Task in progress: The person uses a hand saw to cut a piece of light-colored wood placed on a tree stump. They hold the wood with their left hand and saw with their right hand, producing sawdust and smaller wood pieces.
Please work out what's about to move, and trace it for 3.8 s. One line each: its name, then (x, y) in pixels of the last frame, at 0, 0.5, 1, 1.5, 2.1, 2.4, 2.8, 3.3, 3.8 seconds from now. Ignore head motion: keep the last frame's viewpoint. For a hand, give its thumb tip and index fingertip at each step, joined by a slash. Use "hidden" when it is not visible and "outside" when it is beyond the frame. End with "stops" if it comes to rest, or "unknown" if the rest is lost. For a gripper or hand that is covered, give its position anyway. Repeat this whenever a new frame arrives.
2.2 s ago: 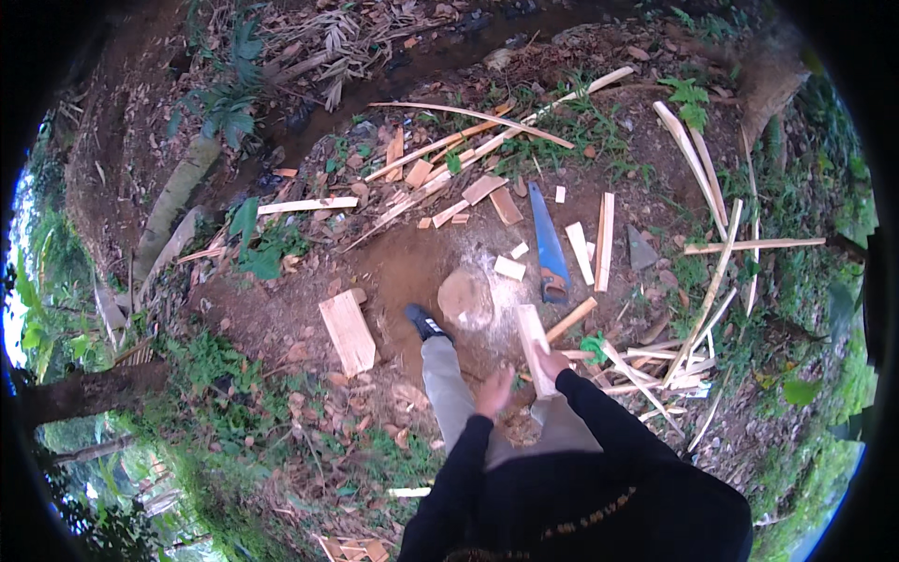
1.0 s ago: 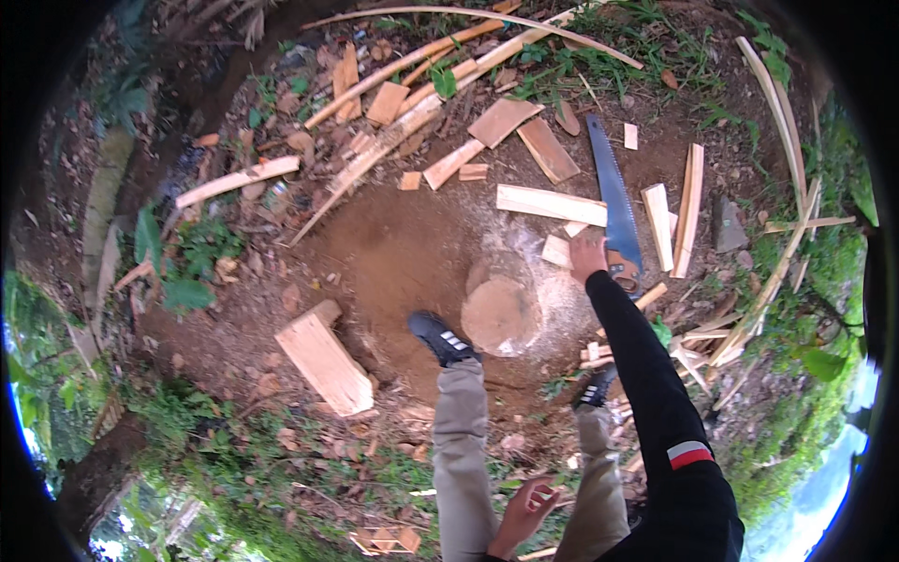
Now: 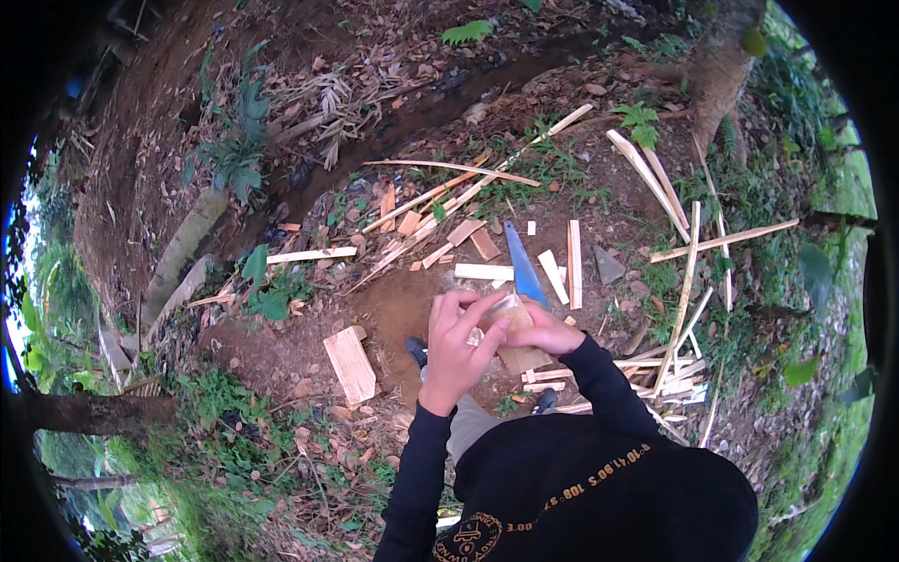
short pale wood block: (506, 316) (544, 320) (528, 316) (589, 318) (570, 312) (564, 331) (576, 339) (536, 342) (505, 362)
left hand: (497, 318)/(495, 301) (541, 322)/(540, 313) (532, 333)/(528, 335) (534, 331)/(520, 310) (555, 347)/(543, 322) (569, 351)/(558, 324) (582, 373)/(576, 357) (493, 340)/(518, 326) (489, 352)/(487, 337)
right hand: (499, 337)/(488, 324) (528, 348)/(521, 322) (522, 338)/(515, 311) (601, 285)/(568, 286) (604, 291)/(573, 287) (588, 301)/(551, 306) (590, 302)/(548, 302) (563, 376)/(564, 295) (541, 362)/(533, 351)

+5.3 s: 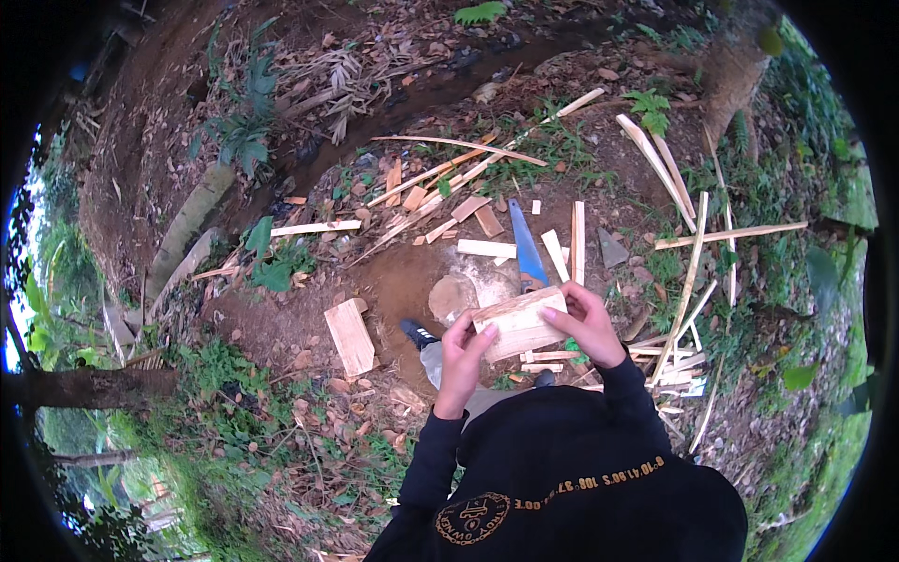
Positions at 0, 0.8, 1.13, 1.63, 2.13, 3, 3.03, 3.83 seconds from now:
short pale wood block: (521, 323) (527, 339) (527, 301) (490, 327) (464, 302) (454, 288) stops
hand saw with wooden handle: (527, 250) (527, 250) (527, 250) (527, 250) (527, 250) (522, 257) (521, 256) (466, 274)
left hand: (492, 324)/(494, 305) (520, 346)/(497, 322) (502, 306)/(490, 282) (486, 326)/(490, 331) (460, 304)/(458, 306) (465, 296)/(443, 280) stops
right hand: (543, 312)/(548, 307) (544, 345)/(555, 311) (538, 307)/(546, 308) (494, 321)/(487, 334) (513, 370)/(523, 367) (533, 304)/(535, 296) (533, 303)/(535, 295) (495, 339)/(499, 339)

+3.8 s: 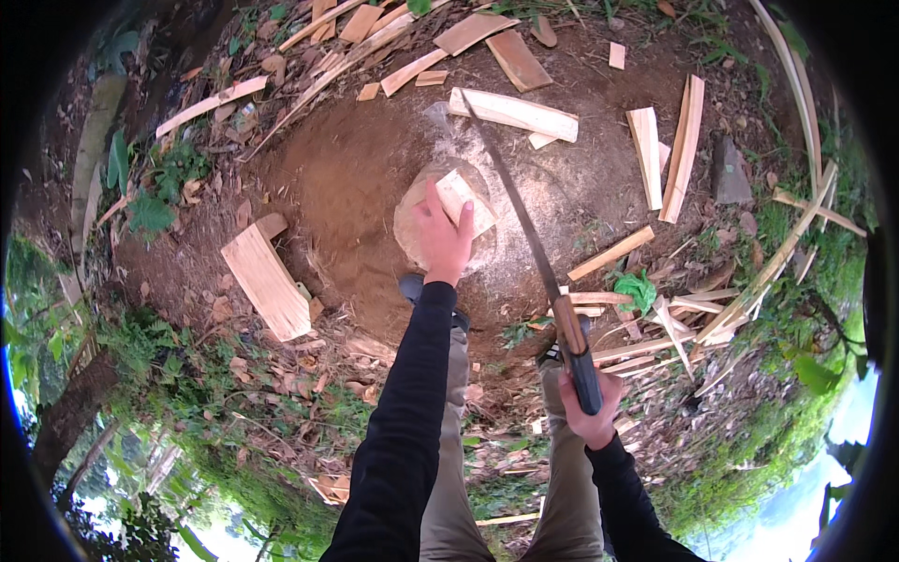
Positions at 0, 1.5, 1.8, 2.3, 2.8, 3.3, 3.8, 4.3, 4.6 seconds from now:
short pale wood block: (464, 205) (463, 191) (462, 188) (470, 187) stops
hand saw with wooden handle: (541, 260) (509, 288) (499, 289) (496, 288) (490, 290) (492, 291) (488, 283) (480, 292) (459, 301)
left hand: (472, 206)/(429, 181) (428, 192)/(432, 199) (420, 182)/(426, 191) (427, 181)/(430, 184) stops
right hand: (564, 377)/(571, 379) (557, 356)/(560, 355) (551, 351)/(559, 355) (553, 353)/(557, 354) (549, 356)/(551, 355) (548, 359)/(552, 359) (543, 354)/(546, 353) (557, 370)/(559, 370) (544, 379)/(549, 380)

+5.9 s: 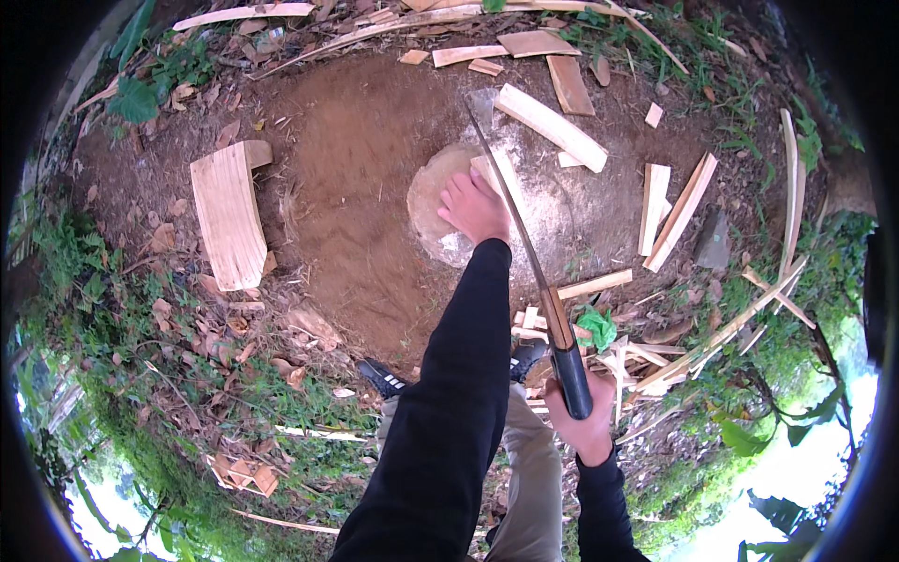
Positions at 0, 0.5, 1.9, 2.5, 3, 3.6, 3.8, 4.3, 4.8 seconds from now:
hand saw with wooden handle: (530, 253) (526, 233) (533, 249) (532, 259) (610, 391) (468, 511) (443, 472) (355, 535) (589, 332)
left hand: (475, 170)/(471, 182) (476, 173)/(473, 184) (474, 175)/(470, 185) (468, 170)/(461, 183) (467, 169)/(461, 187) (291, 296)/(257, 265) (148, 380)/(142, 349) (70, 299)/(56, 293) (460, 198)/(531, 187)
right hand: (552, 385)/(556, 386) (558, 377)/(558, 377) (553, 393)/(558, 389) (539, 413)/(549, 414) (585, 484)/(605, 495) outside outside outside (524, 348)/(524, 360)

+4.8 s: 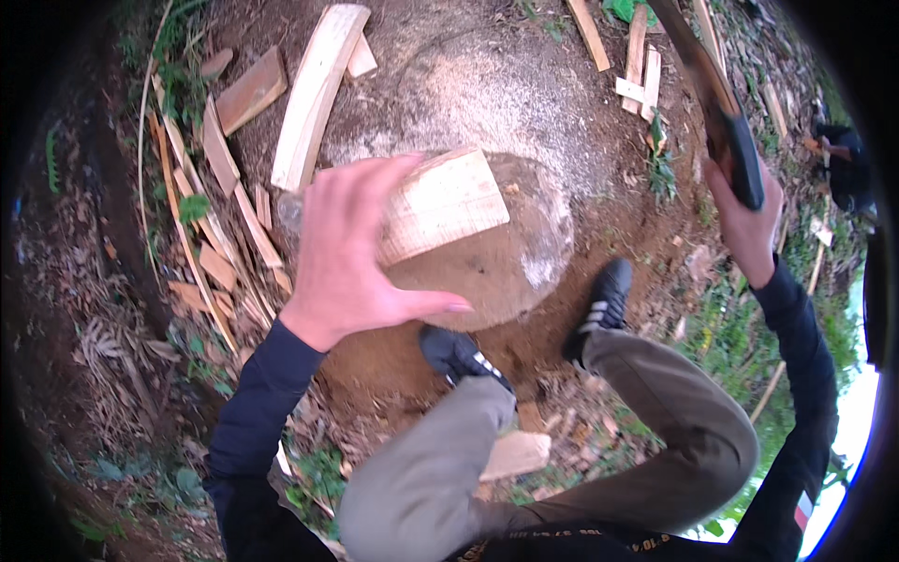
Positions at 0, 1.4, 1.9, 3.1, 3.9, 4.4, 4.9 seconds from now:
short pale wood block: (438, 205) (461, 250) (474, 249) (482, 350) (455, 360) (453, 402) (477, 375)
hand saw with wooden handle: (681, 35) (524, 341) (510, 338) (514, 333) (477, 359) (484, 356) (500, 326)
left hand: (457, 284)/(415, 161) (428, 211)/(396, 181) (429, 174)/(412, 172) (454, 239)/(453, 219) (462, 246)/(453, 222) (458, 208)/(447, 192) (442, 153)/(426, 155)
right hand: (709, 161)/(725, 166) (528, 454)/(536, 453) (519, 445)/(525, 441) (521, 452)/(525, 449) (502, 488)/(516, 488) (508, 474)/(522, 478) (511, 462)/(531, 470)

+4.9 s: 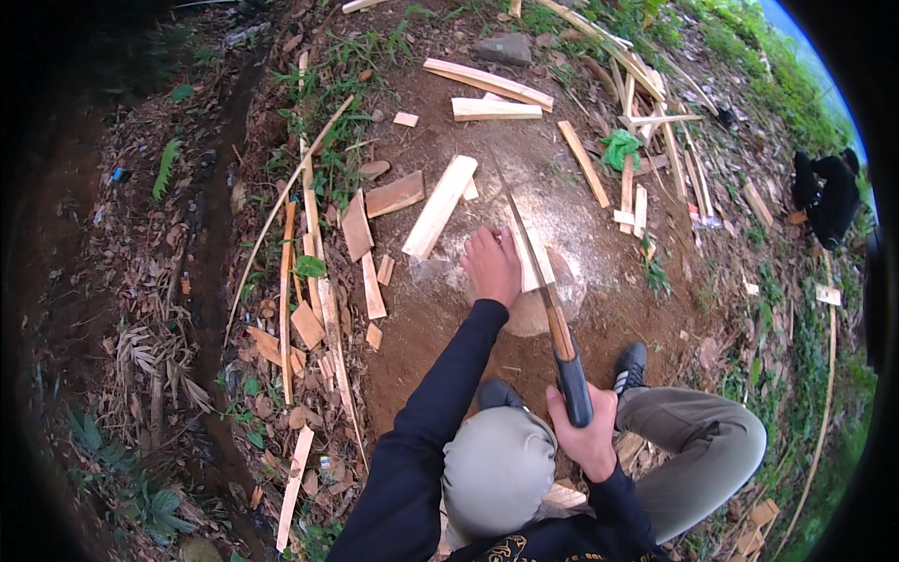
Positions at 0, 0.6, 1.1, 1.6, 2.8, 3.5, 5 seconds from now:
long pale wood plank: (440, 207) (437, 196) (521, 245) (525, 277) (522, 278) (528, 281) (473, 274)
hand saw with wooden handle: (537, 267) (554, 269) (667, 253) (614, 267) (603, 260) (594, 263) (644, 258)
left hand: (506, 233)/(497, 237) (438, 222)/(411, 209) (499, 284)/(485, 231) (511, 306)/(506, 258) (537, 294)/(537, 240) (549, 297)/(534, 253) (483, 311)/(446, 308)
right hand: (552, 391)/(569, 408) (576, 415)/(587, 427) (651, 393)/(658, 408) (619, 404)/(629, 413) (626, 391)/(632, 405) (614, 393)/(621, 407) (648, 381)/(656, 396)

